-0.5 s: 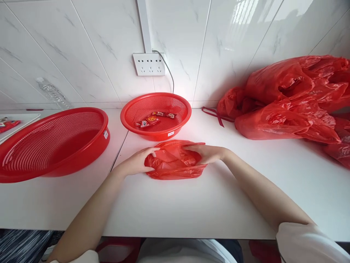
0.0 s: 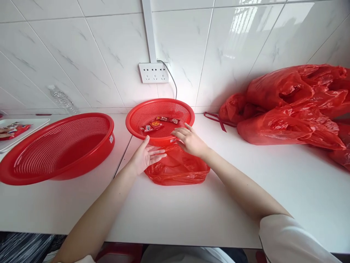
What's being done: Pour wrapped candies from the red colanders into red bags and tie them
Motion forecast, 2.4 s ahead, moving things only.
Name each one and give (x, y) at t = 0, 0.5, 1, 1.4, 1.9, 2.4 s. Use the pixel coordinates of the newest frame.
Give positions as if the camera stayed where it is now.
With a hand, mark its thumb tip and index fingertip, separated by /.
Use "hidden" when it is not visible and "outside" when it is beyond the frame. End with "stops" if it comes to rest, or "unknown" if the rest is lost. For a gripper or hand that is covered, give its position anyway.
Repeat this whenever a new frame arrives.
small red colander: (160, 121) (155, 116) (161, 115) (160, 115) (161, 117) (166, 116)
small yellow and red wrapped candy: (164, 118) (164, 118) (164, 118) (169, 129) (178, 149) (181, 174)
left hand: (150, 135)/(159, 145) (155, 152)/(157, 151) (159, 156)/(159, 156) (156, 155)/(158, 154) (156, 155)/(162, 152) (161, 157)/(166, 152)
right hand: (177, 141)/(170, 134) (174, 156)/(169, 152) (181, 142)/(180, 140) (177, 162)/(168, 149) (181, 152)/(172, 145) (172, 159)/(166, 150)

